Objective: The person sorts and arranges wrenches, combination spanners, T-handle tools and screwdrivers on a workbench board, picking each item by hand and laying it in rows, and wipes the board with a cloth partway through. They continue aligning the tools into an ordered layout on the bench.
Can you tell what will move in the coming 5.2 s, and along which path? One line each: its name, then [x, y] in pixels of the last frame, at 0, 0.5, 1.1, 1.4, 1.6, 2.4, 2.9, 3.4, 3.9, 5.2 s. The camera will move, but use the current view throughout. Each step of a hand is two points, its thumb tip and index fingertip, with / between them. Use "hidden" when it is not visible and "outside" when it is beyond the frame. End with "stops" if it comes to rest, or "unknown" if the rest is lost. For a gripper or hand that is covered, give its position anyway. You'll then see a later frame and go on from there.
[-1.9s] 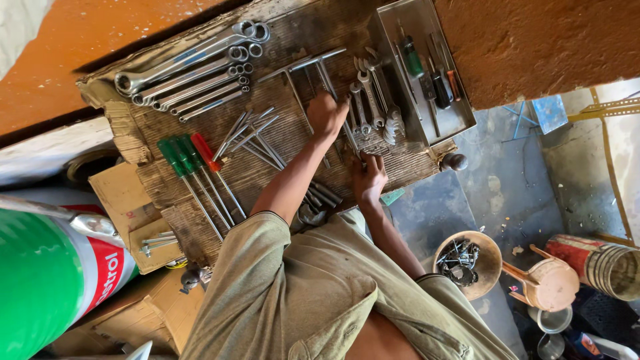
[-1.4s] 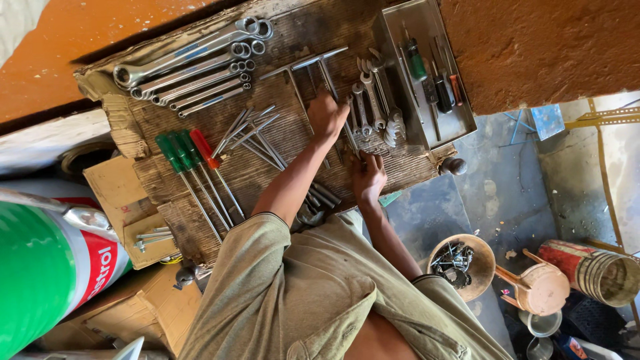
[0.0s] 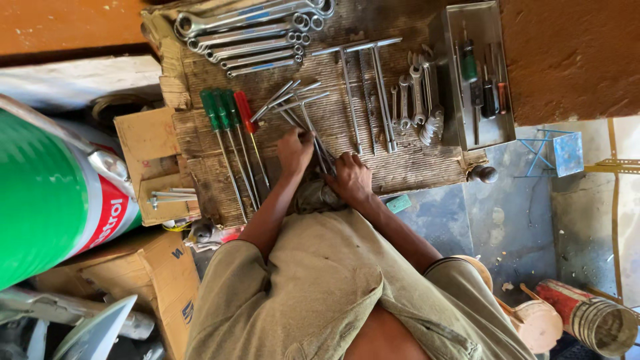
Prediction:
steel T-handle socket wrench: [315, 137] [315, 139] [344, 91] [350, 93] [350, 93] [349, 97] stops
steel T-handle socket wrench: [304, 133] [304, 133] [304, 133] [304, 133] [304, 133] [304, 133] [312, 130] [359, 103] [366, 96] [366, 99]
left hand: [314, 132]/[305, 133] [318, 129]/[306, 134] [348, 78]/[338, 82] [353, 76]/[340, 81] [351, 77]/[339, 81] [340, 89]/[335, 83] [309, 131]/[300, 138] [364, 110]/[357, 108] [369, 92]/[364, 93] [298, 128]/[292, 130]
right hand: [327, 176]/[339, 167] [324, 177]/[329, 161] [354, 124]/[356, 115] [353, 122]/[356, 112] [354, 124]/[357, 116] [352, 136]/[356, 129] [329, 162]/[334, 155] [363, 148]/[368, 143] [376, 136]/[380, 128] [325, 170]/[330, 162]

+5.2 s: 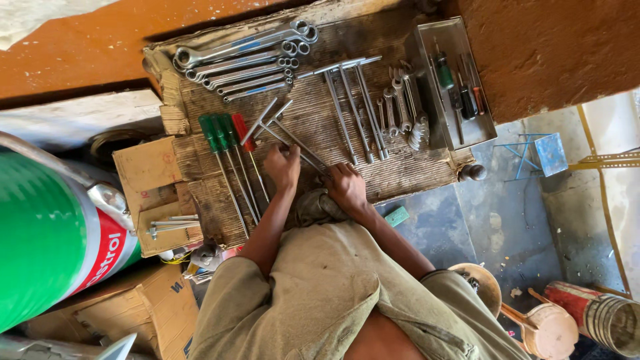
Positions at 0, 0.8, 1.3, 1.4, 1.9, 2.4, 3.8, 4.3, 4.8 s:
long steel T-handle socket wrench: [308, 154] [375, 114] [373, 117] [372, 118] [374, 113] stops
long steel T-handle socket wrench: [300, 156] [300, 156] [300, 156] [300, 156] [300, 156] [312, 154] [347, 119] stops
left hand: [295, 143]/[290, 146] [379, 99]/[374, 99] [372, 99]/[369, 104] [370, 100]/[368, 105] [356, 105]/[352, 107] [298, 130]/[292, 137] [341, 94]/[334, 93] [336, 92]/[329, 80] [336, 91]/[329, 76]
right hand: [325, 180]/[328, 171] [381, 161]/[389, 151] [388, 154]/[394, 144] [388, 155]/[394, 144] [390, 157]/[397, 151] [342, 185]/[339, 173] [370, 153]/[372, 147] [384, 156]/[387, 144] [384, 153]/[388, 142]

